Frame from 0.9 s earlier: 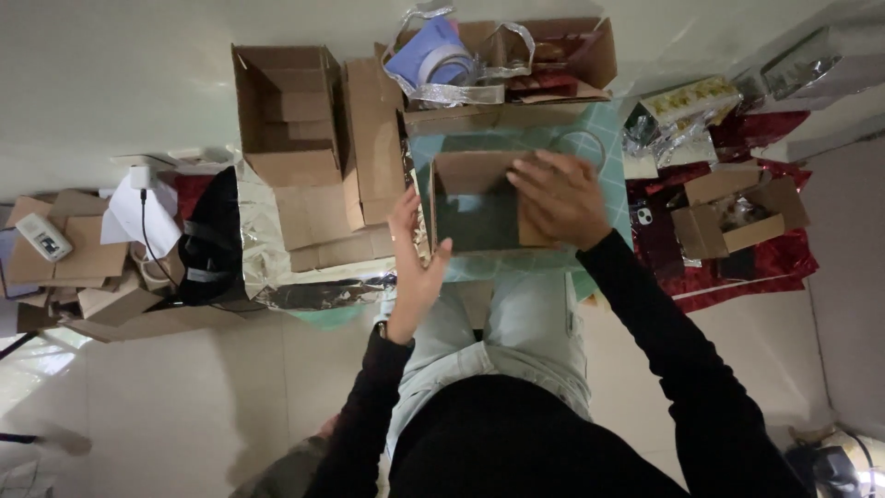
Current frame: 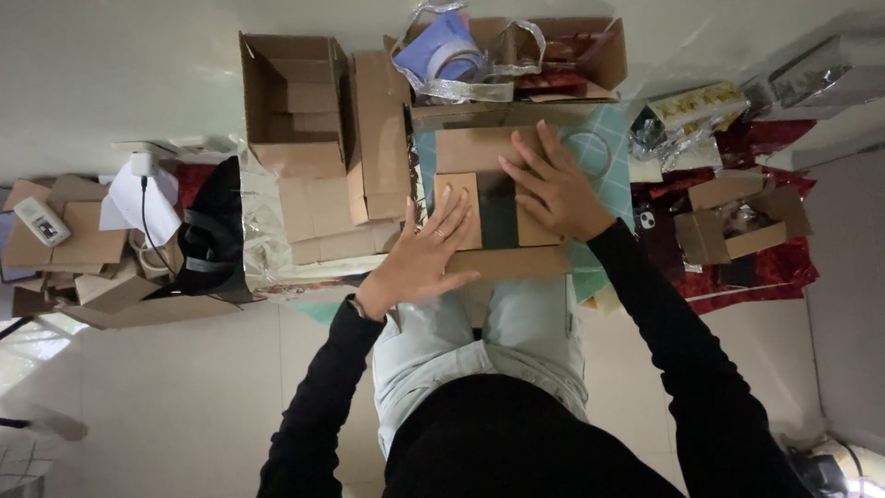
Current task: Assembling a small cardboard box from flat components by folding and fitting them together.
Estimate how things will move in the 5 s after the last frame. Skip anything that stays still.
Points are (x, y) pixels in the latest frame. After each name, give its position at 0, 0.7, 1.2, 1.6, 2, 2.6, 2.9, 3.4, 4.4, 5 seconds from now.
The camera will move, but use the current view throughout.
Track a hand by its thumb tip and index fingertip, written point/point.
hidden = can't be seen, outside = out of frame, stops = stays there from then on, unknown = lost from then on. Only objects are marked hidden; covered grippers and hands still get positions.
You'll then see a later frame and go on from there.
left hand: (477, 279)/(476, 212) (462, 214)/(464, 190) (458, 179)/(461, 160) (454, 191)/(472, 179) (449, 202)/(481, 186) (475, 199)/(492, 184) (469, 199)/(487, 185) (448, 197)/(479, 184) (454, 214)/(430, 175) (447, 215)/(446, 169)
right hand: (513, 197)/(496, 162) (512, 162)/(540, 115) (525, 171)/(515, 158) (547, 184)/(519, 173) (536, 194)/(521, 178) (531, 257)/(533, 220) (526, 216)/(517, 204) (523, 225)/(511, 212) (521, 229)/(512, 207) (517, 233)/(509, 207)

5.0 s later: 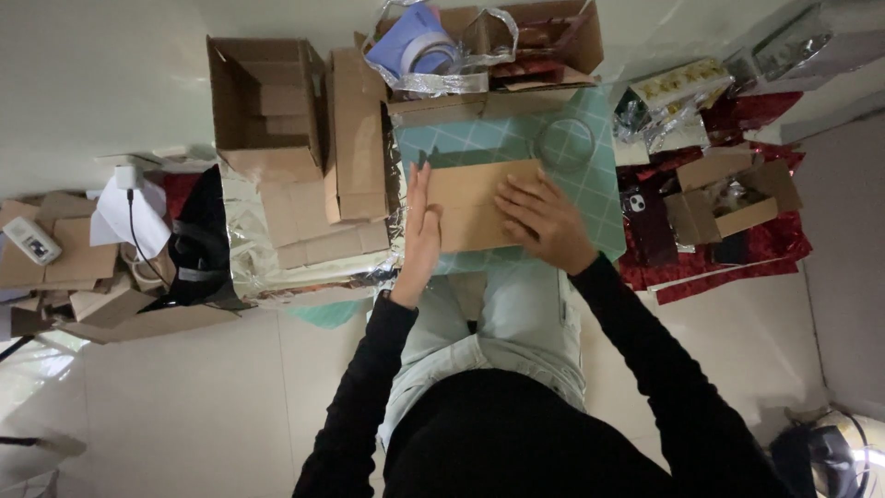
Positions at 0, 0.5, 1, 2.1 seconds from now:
right hand: (502, 224)/(492, 199) (478, 242)/(472, 203) (479, 250)/(483, 198) (538, 183)/(549, 147)

